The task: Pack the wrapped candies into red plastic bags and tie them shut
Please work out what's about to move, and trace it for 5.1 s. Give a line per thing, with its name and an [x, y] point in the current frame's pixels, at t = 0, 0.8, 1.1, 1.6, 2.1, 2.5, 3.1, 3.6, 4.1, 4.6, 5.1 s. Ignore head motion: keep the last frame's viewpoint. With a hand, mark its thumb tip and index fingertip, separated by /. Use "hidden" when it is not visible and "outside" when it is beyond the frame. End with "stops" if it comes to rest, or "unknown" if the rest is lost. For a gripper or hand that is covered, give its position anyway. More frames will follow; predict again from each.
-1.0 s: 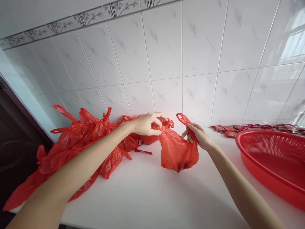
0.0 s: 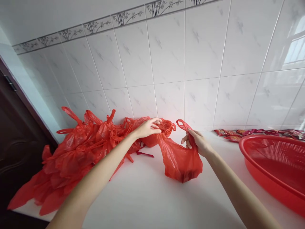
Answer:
red plastic bag with candies: [181, 161] [179, 157] [179, 157] [181, 156] [179, 156] [180, 154] [184, 161] [179, 159] [179, 160] [174, 156] [174, 152]
left hand: [162, 131]/[162, 124] [159, 129]/[159, 122] [159, 133]/[159, 130] [158, 134]/[156, 132] [155, 132]/[160, 133] [175, 128]/[176, 128] [178, 130]/[178, 132] [180, 128]/[179, 139] [175, 131]/[176, 139] [171, 141]/[164, 144] [170, 136]/[165, 141]
right hand: [185, 127]/[190, 136] [186, 127]/[190, 135] [188, 125]/[189, 133] [190, 124]/[192, 133] [190, 123]/[192, 132] [186, 126]/[187, 134] [183, 144]/[188, 143] [183, 142]/[180, 139] [182, 133]/[176, 135] [189, 146]/[187, 152] [195, 143]/[195, 151]

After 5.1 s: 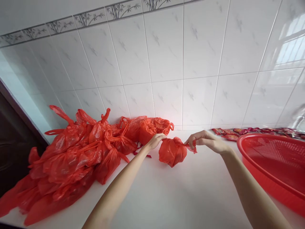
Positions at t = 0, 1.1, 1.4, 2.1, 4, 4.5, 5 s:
red plastic bag with candies: [173, 152] [174, 157] [173, 156] [161, 159] hidden hidden [88, 137]
left hand: [168, 135]/[163, 141] [173, 147]/[179, 141] [171, 145]/[175, 141] [159, 141]/[158, 140] unknown
right hand: [194, 143]/[195, 151] [185, 155]/[182, 144] [188, 152]/[180, 145] [181, 151]/[176, 143] [183, 133]/[182, 128] [176, 173]/[171, 165] [182, 224]/[168, 175]

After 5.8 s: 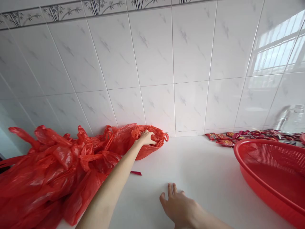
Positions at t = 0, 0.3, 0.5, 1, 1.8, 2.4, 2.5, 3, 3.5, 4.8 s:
empty red plastic bag: hidden hidden hidden [147, 138] [163, 141] [168, 149] [173, 168] [177, 190] [173, 159] [172, 160]
red bag stuffed with spare bags: [149, 141] [146, 143] [146, 144] [145, 147] [159, 156] [145, 158] [139, 139] stops
left hand: [156, 145]/[154, 137] [151, 138]/[152, 134] [148, 133]/[151, 132] [154, 126]/[154, 125] [171, 126]/[169, 122] [154, 122]/[156, 120] [163, 136]/[165, 133] [169, 155]/[167, 145] [157, 145]/[154, 143] [163, 157]/[156, 142]
right hand: [167, 221]/[160, 196] outside/[160, 195] outside/[161, 197] [166, 176]/[166, 149] [165, 161]/[173, 140] [164, 168]/[164, 150] unknown

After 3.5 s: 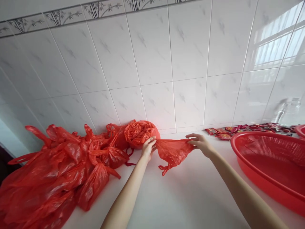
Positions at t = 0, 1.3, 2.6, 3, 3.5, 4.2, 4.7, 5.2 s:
empty red plastic bag: [173, 151] [173, 153] [178, 155] [177, 154] [183, 164] [179, 172] [181, 167] [182, 167]
left hand: [158, 139]/[156, 138] [165, 150]/[158, 137] [167, 163]/[170, 146] [154, 165]/[159, 156] [171, 157]/[181, 159] [163, 184]/[177, 172] [161, 177]/[173, 166] [166, 165]/[172, 161]
right hand: [186, 142]/[185, 138] [181, 152]/[175, 142] [181, 155]/[185, 153] [200, 161]/[190, 147] [205, 164]/[192, 149] [185, 160]/[172, 157] [204, 175]/[196, 173] [208, 175]/[186, 166]

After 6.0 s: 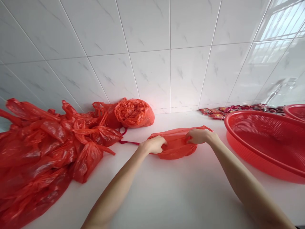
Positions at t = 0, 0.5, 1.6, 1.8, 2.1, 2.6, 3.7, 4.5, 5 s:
empty red plastic bag: [176, 144] [172, 141] [172, 146] [172, 142] [169, 142] [169, 140] [173, 141] [174, 144] [174, 144]
dark red ribbon: [126, 142] [126, 142] [126, 142] [126, 142] [126, 142] [126, 142] [126, 142] [135, 139] hidden
left hand: [158, 152]/[167, 149] [157, 144]/[151, 147] [162, 141]/[171, 143] [159, 142]/[164, 143] [155, 154]/[161, 146] [149, 149]/[154, 146] [158, 139]/[159, 138] [134, 134]/[137, 135] [156, 75]/[158, 78]
right hand: [191, 143]/[187, 144] [194, 147]/[186, 143] [185, 138]/[176, 137] [184, 136]/[177, 137] [186, 146]/[177, 140] [187, 146]/[191, 141] [193, 143]/[193, 143] [180, 132]/[176, 131] [147, 167]/[138, 146]

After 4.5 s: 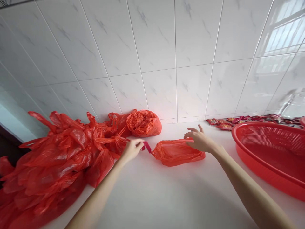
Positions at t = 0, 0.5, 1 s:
dark red ribbon: [145, 146] [171, 104] [169, 115]
left hand: [143, 142]/[146, 143] [165, 95]/[167, 96] [122, 118]/[120, 116]
right hand: [186, 142]/[183, 141] [156, 171]/[149, 152] [214, 105]/[209, 117]

